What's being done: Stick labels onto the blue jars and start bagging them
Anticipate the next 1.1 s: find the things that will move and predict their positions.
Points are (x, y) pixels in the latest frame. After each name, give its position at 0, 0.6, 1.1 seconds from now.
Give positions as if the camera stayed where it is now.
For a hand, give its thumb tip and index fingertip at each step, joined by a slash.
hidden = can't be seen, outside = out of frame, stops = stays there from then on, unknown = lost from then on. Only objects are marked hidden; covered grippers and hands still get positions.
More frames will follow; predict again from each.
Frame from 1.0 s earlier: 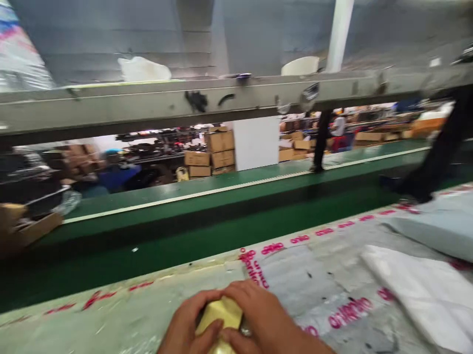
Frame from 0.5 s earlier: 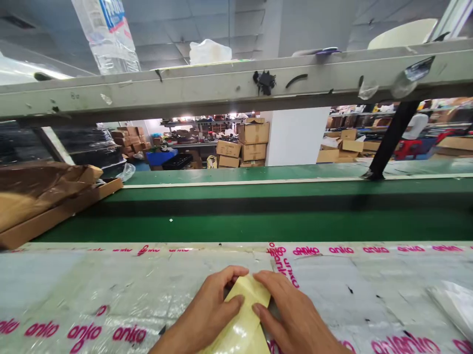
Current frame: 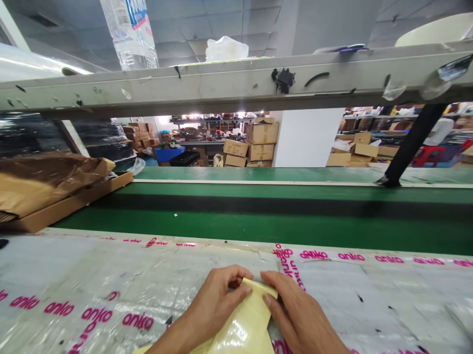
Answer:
left hand: (250, 287)/(254, 282) (252, 282)/(254, 294) (253, 290)/(257, 283)

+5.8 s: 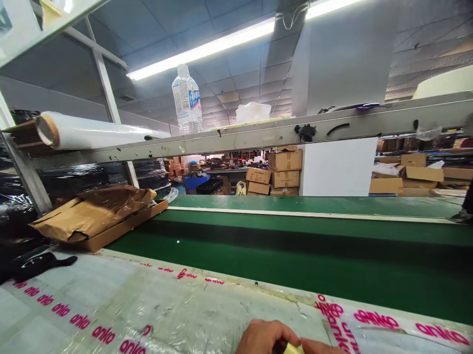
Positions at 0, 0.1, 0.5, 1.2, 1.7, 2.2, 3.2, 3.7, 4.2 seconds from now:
yellow label backing sheet: (291, 349) (289, 346) outside outside outside outside outside outside outside

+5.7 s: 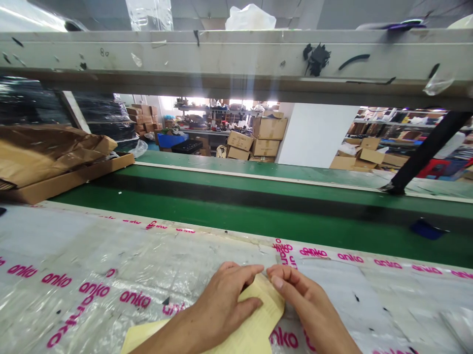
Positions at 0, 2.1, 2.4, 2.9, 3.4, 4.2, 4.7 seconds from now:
yellow label backing sheet: (250, 323) (259, 295) stops
blue jar with black lid: (427, 230) (280, 237) (240, 254) (243, 261) (239, 263) (242, 267) (248, 253)
right hand: (273, 275)/(272, 285) (289, 251)/(292, 203) (249, 274)/(252, 222) (250, 275)/(258, 231) (255, 280)/(258, 226) (249, 293)/(249, 233) (269, 259)/(268, 226)

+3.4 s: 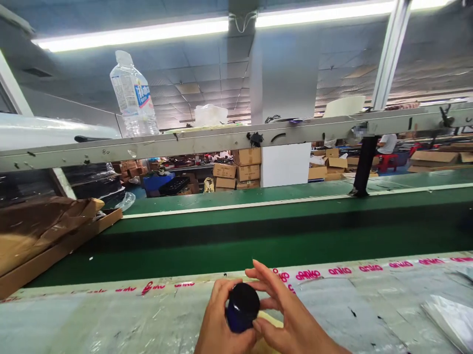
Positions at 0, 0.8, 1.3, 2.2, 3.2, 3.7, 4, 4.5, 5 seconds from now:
blue jar with black lid: (242, 308) (249, 310) (252, 293) (250, 297) stops
left hand: (251, 321)/(245, 285) (258, 319)/(242, 282) (252, 305)/(242, 273) (260, 306)/(244, 276) (253, 319)/(250, 277) (252, 322)/(250, 277) stops
right hand: (260, 324)/(252, 264) (258, 340)/(248, 272) (265, 297)/(260, 262) (265, 287)/(257, 295) (265, 285)/(253, 297) (262, 290)/(254, 304) (262, 290)/(252, 303) (262, 290)/(252, 297) (261, 292)/(253, 304)

